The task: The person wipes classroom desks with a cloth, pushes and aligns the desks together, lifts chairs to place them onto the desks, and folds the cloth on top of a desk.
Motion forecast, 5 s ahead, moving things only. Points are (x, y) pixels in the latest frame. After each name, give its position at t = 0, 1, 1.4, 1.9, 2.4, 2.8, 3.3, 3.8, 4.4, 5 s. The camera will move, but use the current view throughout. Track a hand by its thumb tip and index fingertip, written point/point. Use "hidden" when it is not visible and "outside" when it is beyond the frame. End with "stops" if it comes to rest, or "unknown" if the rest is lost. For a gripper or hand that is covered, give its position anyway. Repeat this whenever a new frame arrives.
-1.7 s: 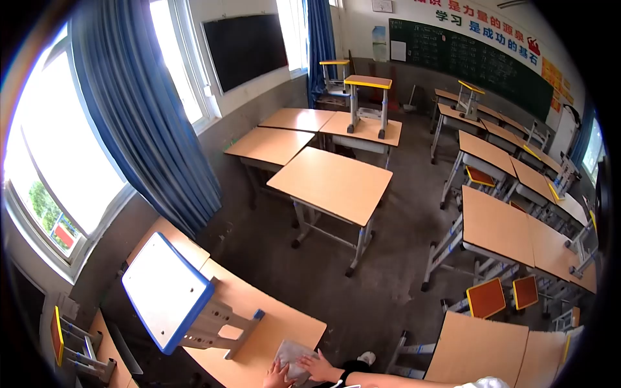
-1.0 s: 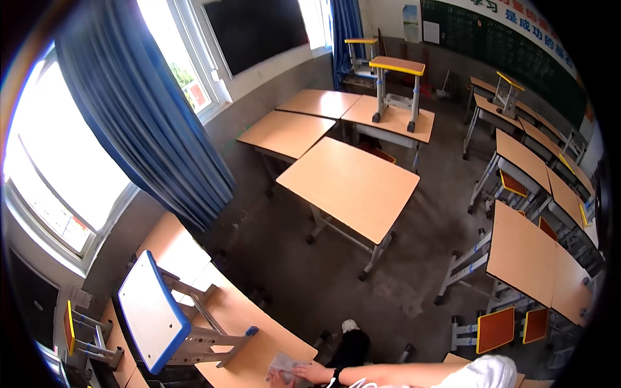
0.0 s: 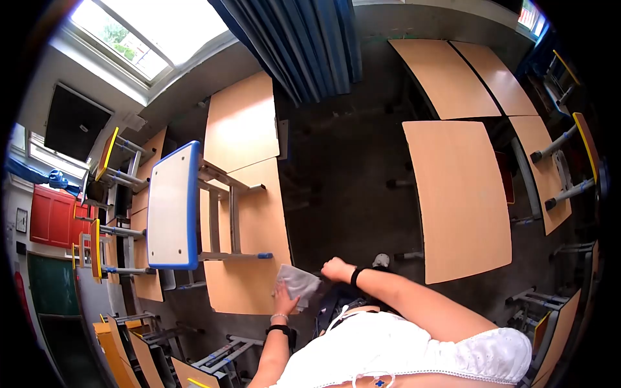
gray cleaning cloth: (298, 285) (293, 268) (295, 271) (308, 213) (259, 179) (256, 175) stops
left hand: (300, 297)/(283, 280) (295, 266)/(277, 260) (290, 266)/(278, 263) (292, 203)/(291, 205) (250, 157)/(237, 164) (263, 118)/(250, 121) (256, 115)/(245, 118) (257, 116)/(246, 118) (259, 114)/(251, 113) (312, 154)/(304, 159)
right hand: (331, 274)/(332, 274) (324, 149)/(321, 149) (314, 158)/(314, 159) (302, 117)/(303, 119) (324, 104)/(326, 105) (306, 109)/(310, 111) (289, 123)/(295, 129) (301, 127)/(304, 135) (323, 123)/(329, 130) (311, 115)/(315, 113)

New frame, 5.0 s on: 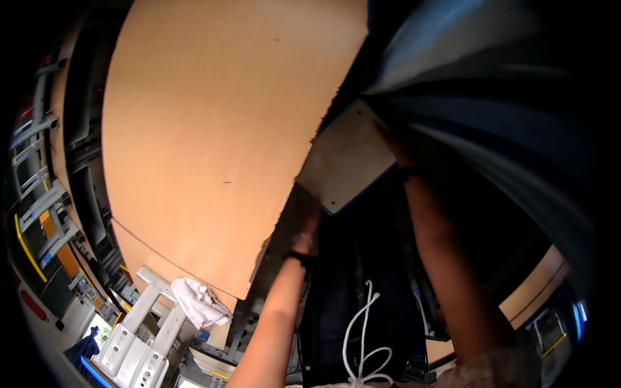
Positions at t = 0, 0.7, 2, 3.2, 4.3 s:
white stool with blue trim: (347, 157) (375, 226) hidden hidden hidden
wooden desk with chipped edge: (223, 136) (223, 136) (223, 136) (223, 136) (257, 114)
left hand: (317, 197)/(300, 190) (309, 214)/(301, 223) unknown
right hand: (375, 125)/(388, 114) (451, 206)/(442, 199) unknown

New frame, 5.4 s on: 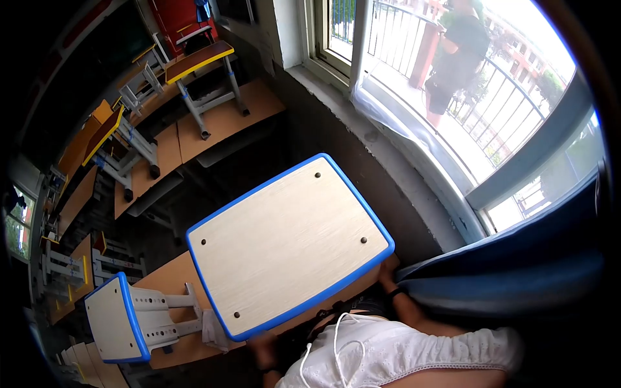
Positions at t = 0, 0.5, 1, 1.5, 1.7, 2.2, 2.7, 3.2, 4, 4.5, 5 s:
wooden desk with chipped edge: (301, 296) (307, 288) (302, 280) (304, 282) (306, 280) (291, 280) (281, 278) stops
wooden desk: (175, 312) (175, 312) (175, 312) (175, 312) (175, 312) (175, 312) (175, 312) (175, 312) (186, 320) (184, 319) (180, 324)
left hand: (250, 341)/(260, 334) (251, 342)/(259, 333) (251, 339)/(262, 336) (249, 339)/(260, 335) (248, 339)/(260, 335) (249, 341)/(263, 337) (263, 341)/(271, 344) (224, 359)/(232, 361) (188, 352)/(194, 350) stops
right hand: (382, 259)/(384, 261) (378, 263)/(380, 260) (381, 264)/(382, 261) (380, 261)/(382, 263) (379, 260)/(380, 261) (383, 261)/(383, 261) (395, 262)/(386, 261) (341, 328)/(340, 327) (239, 339)/(239, 338) (240, 337)/(239, 338) (240, 331)/(239, 332)

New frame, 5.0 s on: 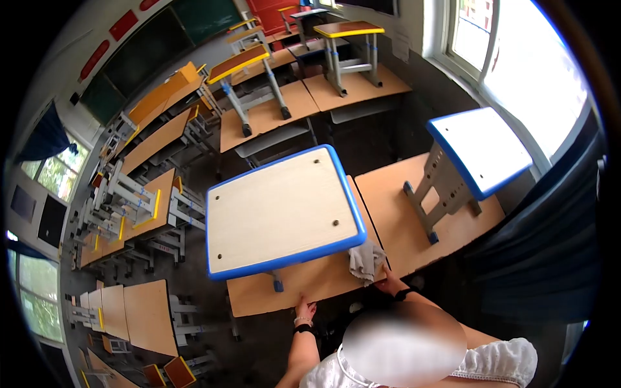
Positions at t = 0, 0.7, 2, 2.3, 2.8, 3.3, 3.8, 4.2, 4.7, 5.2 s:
gray cleaning cloth: (367, 261) (367, 261) (367, 261) (367, 261) (367, 261) (367, 261) (367, 258) (375, 250) (364, 288) (349, 328)
left hand: (303, 294)/(307, 296) (302, 292)/(306, 292) (300, 296)/(305, 298) (299, 295)/(304, 298) (301, 296)/(305, 299) (304, 297)/(312, 301) (320, 306)/(326, 313) (332, 310)/(335, 313) (394, 277)/(386, 258) outside
right hand: (385, 263)/(377, 268) (381, 269)/(377, 272) (384, 274)/(377, 278) (383, 273)/(376, 279) (385, 269)/(379, 276) (387, 273)/(384, 285) (364, 284)/(364, 258) (378, 271)/(372, 250) (379, 268)/(374, 259) (336, 341)/(331, 331)

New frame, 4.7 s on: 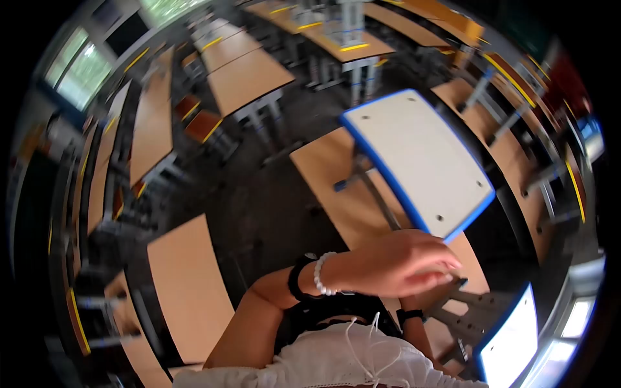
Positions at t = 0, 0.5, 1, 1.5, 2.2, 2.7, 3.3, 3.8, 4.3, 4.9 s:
gray cleaning cloth: (365, 267) (322, 264) (249, 213) (239, 147) (183, 124) (106, 173) (101, 224) (115, 260) (158, 268) (159, 275)
left hand: (440, 280)/(455, 266) (173, 173)/(167, 151) (62, 207)/(60, 195) (107, 129)/(108, 124) (92, 108)/(94, 99) (97, 188)/(101, 188) (97, 232)/(101, 235) (109, 239)/(115, 245) (145, 229)/(151, 231) (161, 260)/(161, 278)
right hand: (388, 276)/(395, 269) (309, 254)/(316, 248) (248, 214)/(254, 208) (238, 145)/(244, 142) (182, 119)/(186, 119) (106, 156)/(106, 166) (94, 219)/(99, 224) (109, 263)/(112, 265) (153, 252)/(155, 257) (153, 256)/(158, 266)

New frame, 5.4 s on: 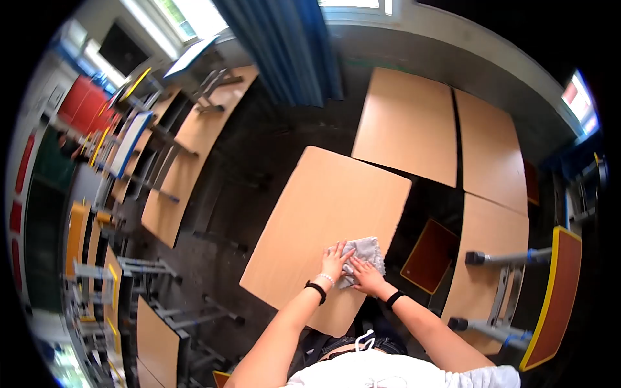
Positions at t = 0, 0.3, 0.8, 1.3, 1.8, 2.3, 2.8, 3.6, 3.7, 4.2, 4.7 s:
gray cleaning cloth: (360, 259) (355, 257) (286, 295) (277, 279) (264, 269) (273, 265) (269, 245) (278, 237) (282, 233) (314, 226) (326, 181)
left hand: (345, 273)/(354, 249) (347, 276)/(347, 256) (269, 324)/(266, 309) (240, 370)/(243, 370) (219, 328)/(221, 328) (206, 265)/(210, 256) (218, 215)/(225, 212) (276, 152)/(282, 153) (287, 149)/(293, 150) (320, 161)/(328, 165) (359, 92)/(359, 98)
right hand: (354, 287)/(352, 266) (346, 290)/(342, 269) (279, 323)/(277, 302) (268, 302)/(270, 280) (247, 271)/(256, 261) (269, 263)/(278, 250) (260, 239)/(276, 232) (274, 224)/(292, 229) (276, 220)/(294, 227) (322, 213)/(332, 229) (329, 164)/(339, 172)

